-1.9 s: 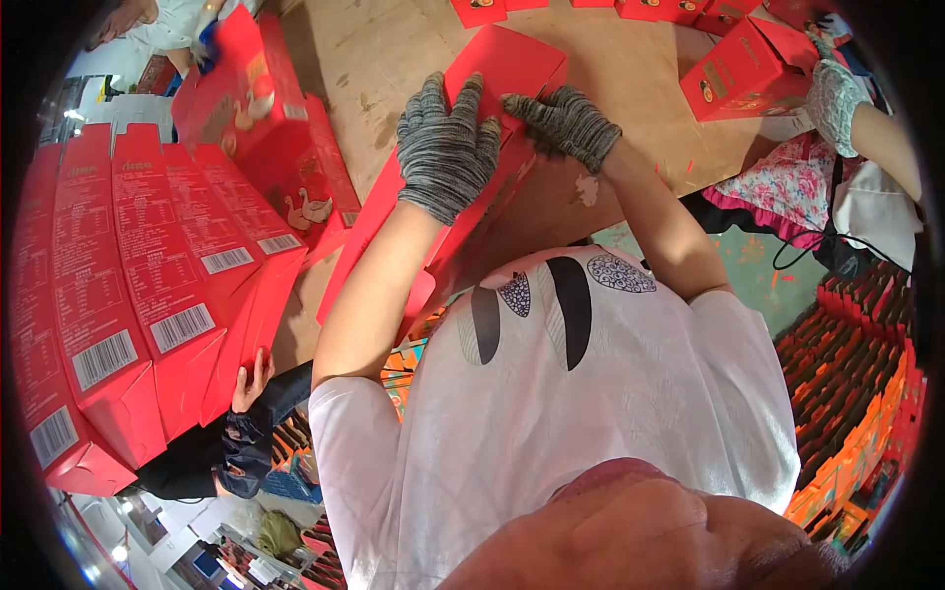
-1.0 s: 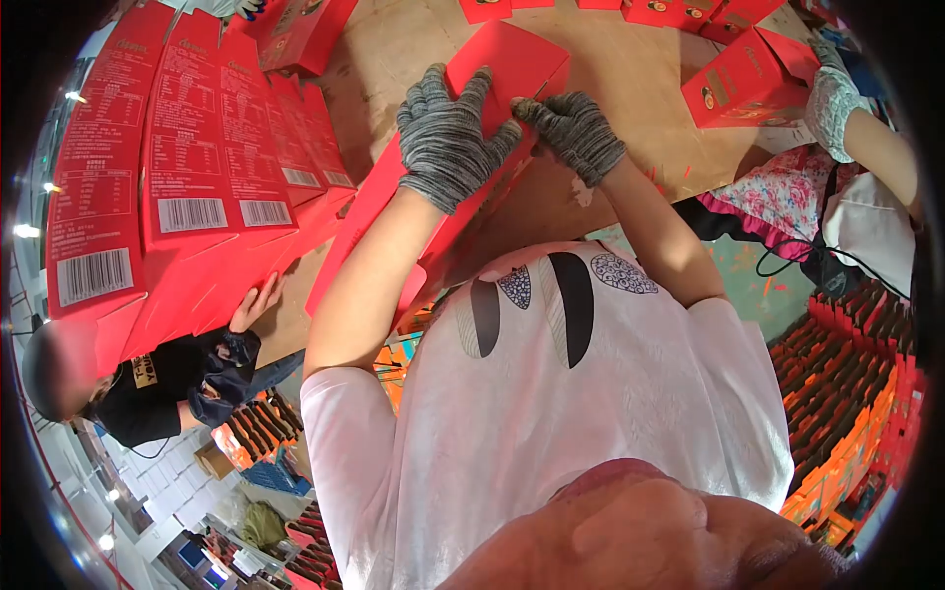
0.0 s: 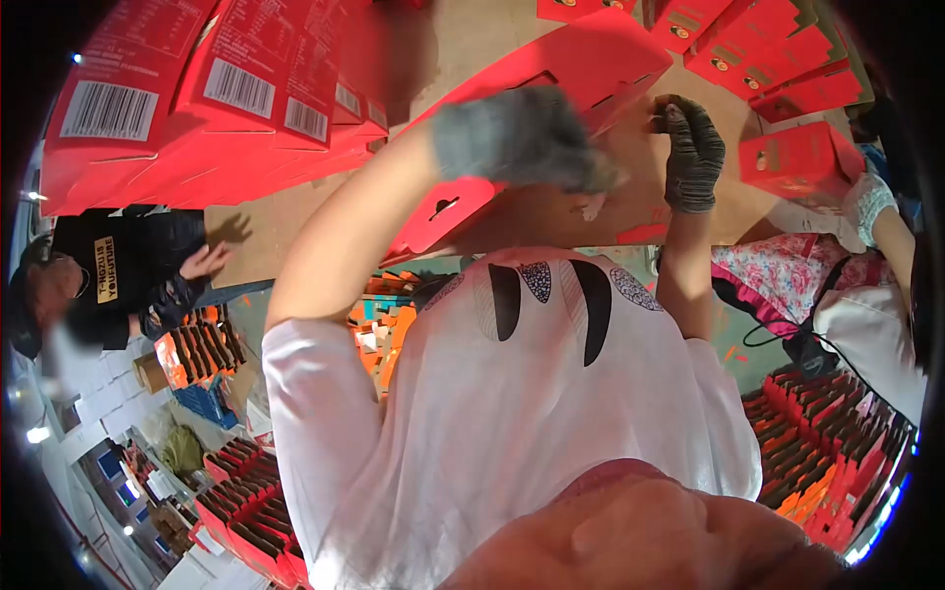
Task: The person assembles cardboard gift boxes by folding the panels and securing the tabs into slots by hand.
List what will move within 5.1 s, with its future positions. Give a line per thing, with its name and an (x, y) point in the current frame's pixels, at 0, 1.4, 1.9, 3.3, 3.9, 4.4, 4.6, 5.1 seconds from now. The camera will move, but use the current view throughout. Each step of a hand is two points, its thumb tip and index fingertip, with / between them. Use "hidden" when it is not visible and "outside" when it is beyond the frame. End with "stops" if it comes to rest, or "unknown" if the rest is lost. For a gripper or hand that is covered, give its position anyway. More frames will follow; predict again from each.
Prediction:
red cardboard gift box: (517, 125) (505, 139) (506, 133) (524, 137) (531, 143) (552, 118) (557, 110) (562, 112)
left hand: (565, 170)/(577, 150) (428, 238)/(446, 168) (427, 230)/(448, 168) (445, 248)/(468, 187) (451, 250)/(490, 195) (526, 217)/(559, 155) (533, 213)/(540, 131) (517, 203)/(532, 134)
right hand: (665, 107)/(657, 96) (455, 207)/(472, 241) (456, 202)/(461, 217) (520, 219)/(518, 193) (556, 188)/(556, 170) (547, 205)/(538, 179) (522, 179)/(521, 173) (534, 181)/(536, 213)

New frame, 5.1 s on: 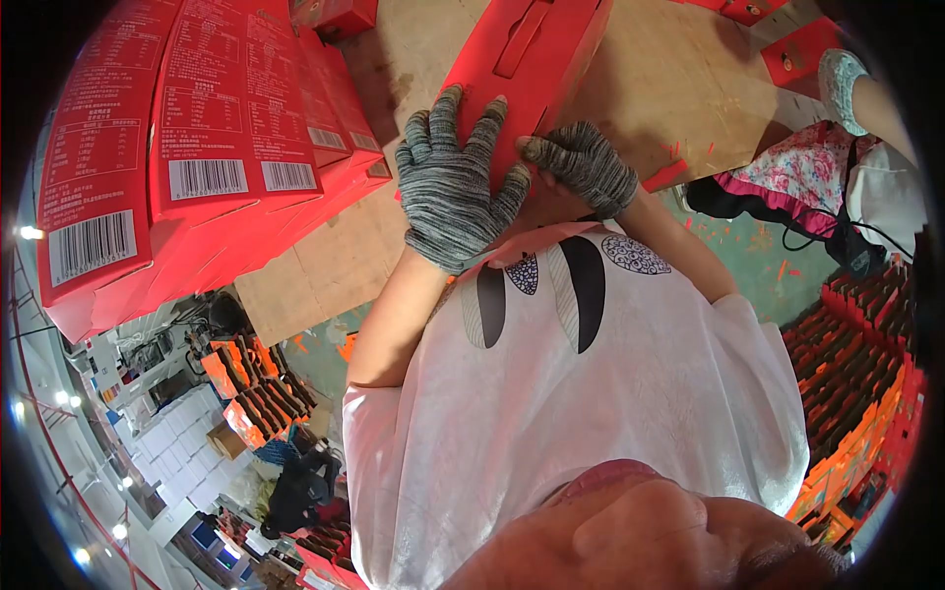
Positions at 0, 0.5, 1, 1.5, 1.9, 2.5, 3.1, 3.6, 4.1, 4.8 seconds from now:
red cardboard gift box: (520, 66) (521, 67) (547, 55) (591, 31) outside (641, 6) (391, 106) (408, 49) (421, 34) (399, 37)
red cardboard gift box: hidden hidden outside outside outside outside outside outside outside (519, 13)
left hand: (510, 170)/(498, 97) (508, 167)/(495, 98) (485, 215)/(451, 122) (490, 186)/(470, 104) (581, 102)/(568, 14) (571, 99)/(551, 18) (430, 257)/(365, 217) (441, 175)/(368, 140) (434, 135)/(362, 106) (571, 122)/(470, 114)
right hand: (519, 143)/(534, 174) (529, 161)/(522, 154) (599, 110)/(598, 96) (527, 143)/(501, 74) (569, 51)/outside (559, 46)/outside (397, 233)/(357, 205) unknown

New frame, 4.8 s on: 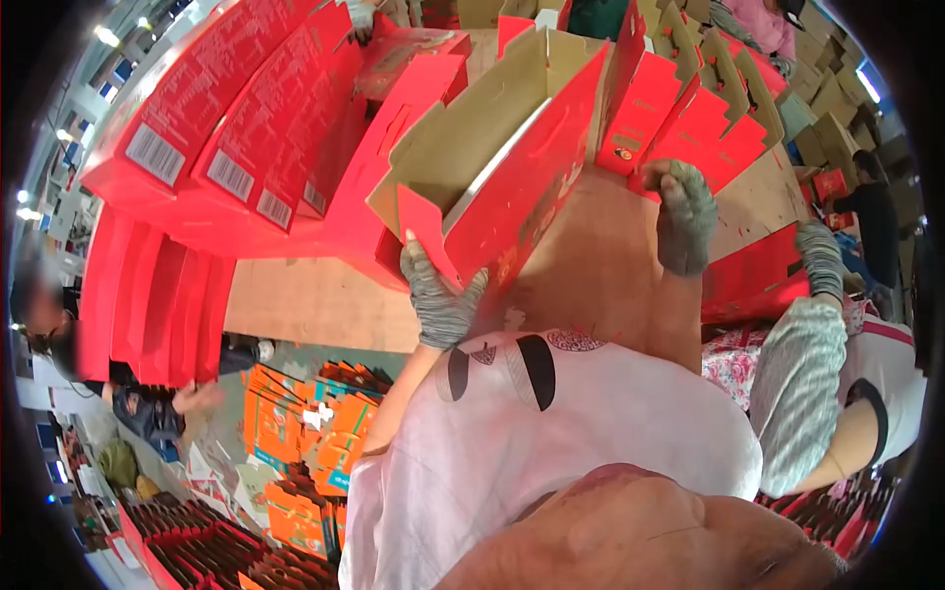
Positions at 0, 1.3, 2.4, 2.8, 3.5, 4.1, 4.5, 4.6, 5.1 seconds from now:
red cardboard gift box: (502, 170) (464, 274) (455, 275) (458, 271) (472, 272) (453, 275) (440, 278) (446, 276) (465, 269)
left hand: (483, 272)/(410, 235) (307, 344)/(325, 325) (384, 369)/(353, 289) (392, 360)/(353, 284) (397, 345)/(355, 284) (339, 323)/(318, 305) (335, 317)/(322, 297) (335, 318)/(323, 298) (337, 324)/(333, 310)
right hand: (666, 181)/(661, 163) (604, 212)/(584, 198) (500, 229)/(507, 187) (478, 232)/(480, 199) (469, 228)/(487, 222) (461, 231)/(467, 218) (413, 275)/(397, 250) (384, 301)/(363, 274) (347, 315)/(358, 294)

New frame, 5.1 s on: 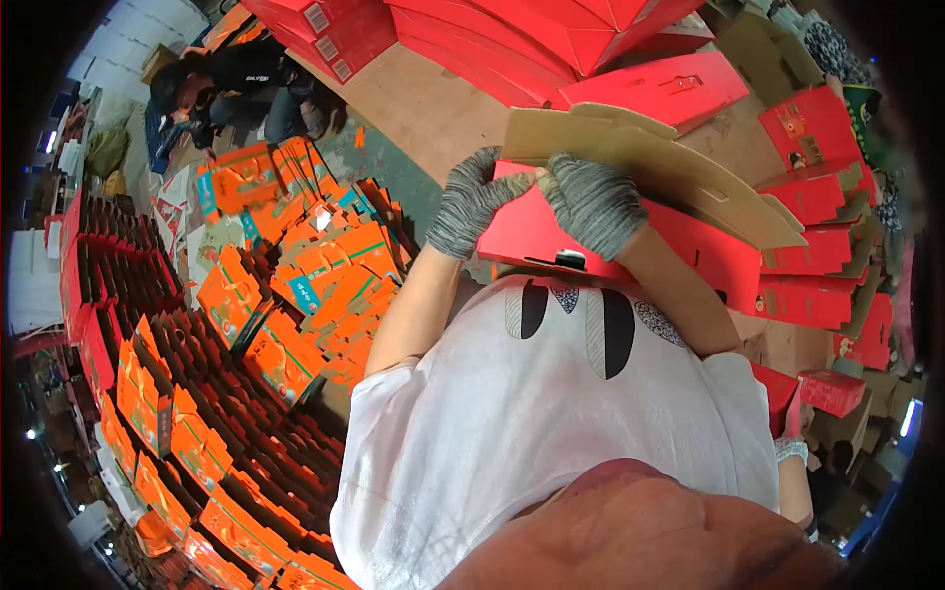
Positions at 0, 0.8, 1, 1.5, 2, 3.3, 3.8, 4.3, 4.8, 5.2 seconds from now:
red cardboard gift box: (628, 229) (627, 237) (631, 232) (642, 236) (644, 244) (618, 239) (670, 256) (671, 244) (678, 226) (676, 229)
left hand: (534, 174)/(526, 157) (540, 189)/(533, 183) (541, 183)/(533, 184) (541, 185)/(540, 172) (534, 185)/(538, 172) (504, 170)/(510, 139) (675, 215)/(681, 212) (634, 270)/(688, 190) (699, 244)/(728, 191) (711, 233)/(737, 199)
right hand: (542, 175)/(561, 167) (555, 185)/(569, 182) (556, 180)/(568, 183) (574, 207)/(584, 192) (719, 205)/(707, 177) (759, 356)/(756, 324) (675, 284)/(651, 288) (695, 272)/(676, 267) (750, 226)/(750, 213) (731, 228)/(739, 222)

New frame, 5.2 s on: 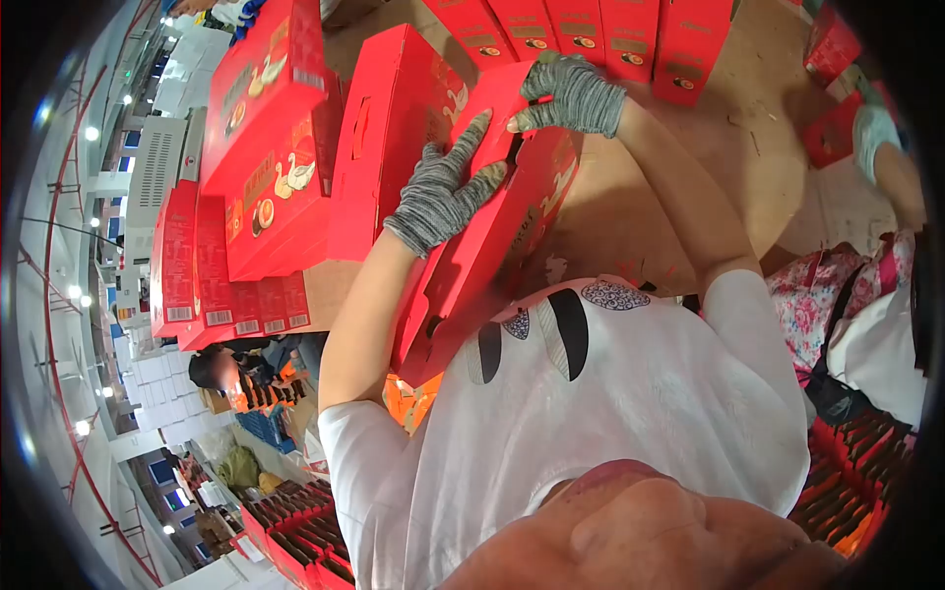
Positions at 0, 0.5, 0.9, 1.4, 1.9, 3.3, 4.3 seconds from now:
left hand: (501, 173)/(482, 113) (525, 188)/(512, 130) (532, 191)/(524, 131) (530, 192)/(490, 120) unknown
right hand: (520, 130)/(532, 102) (548, 124)/(555, 87) (541, 97)/(548, 79) (532, 144)/(545, 121) (513, 137)/(538, 167) (532, 148)/(540, 175) (552, 133)/(553, 133)

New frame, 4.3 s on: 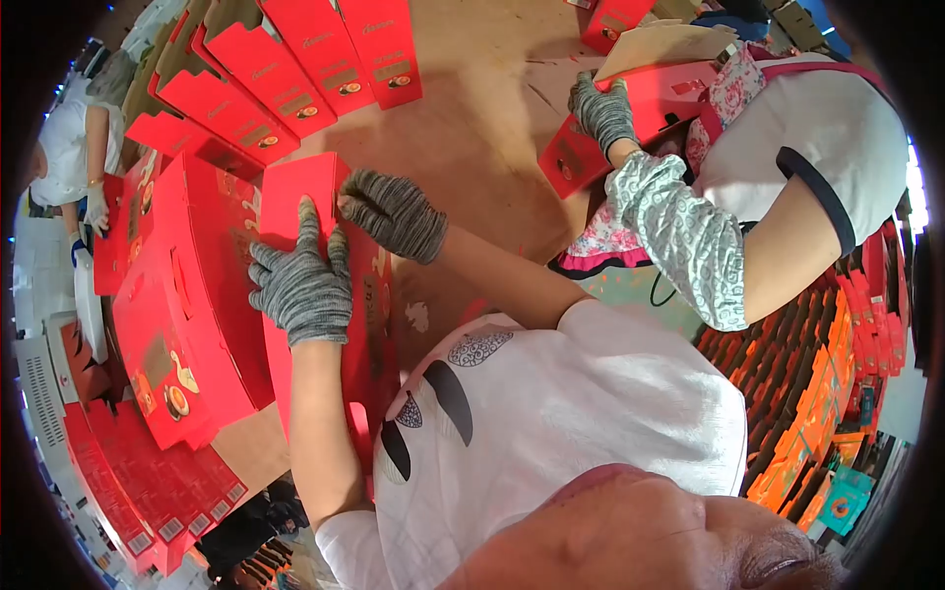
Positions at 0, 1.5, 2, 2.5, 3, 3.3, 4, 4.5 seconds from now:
red cardboard gift box: (325, 302) (309, 315) (308, 323) (308, 328) (310, 335) (309, 355) (307, 380) (305, 370)
left hand: (341, 233)/(301, 198) (334, 272)/(292, 220) (335, 260)/(290, 217) (329, 244)/(290, 216) (333, 329)/(281, 282) (365, 469)/(288, 403) (342, 472)/(292, 410) (351, 455)/(300, 401)
right hand: (339, 202)/(341, 201) (328, 239)/(350, 253) (336, 231)/(340, 241) (334, 214)/(246, 210) (337, 229)/(286, 207) (369, 386)/(346, 375) (340, 424)/(361, 424) (333, 426)/(346, 420)

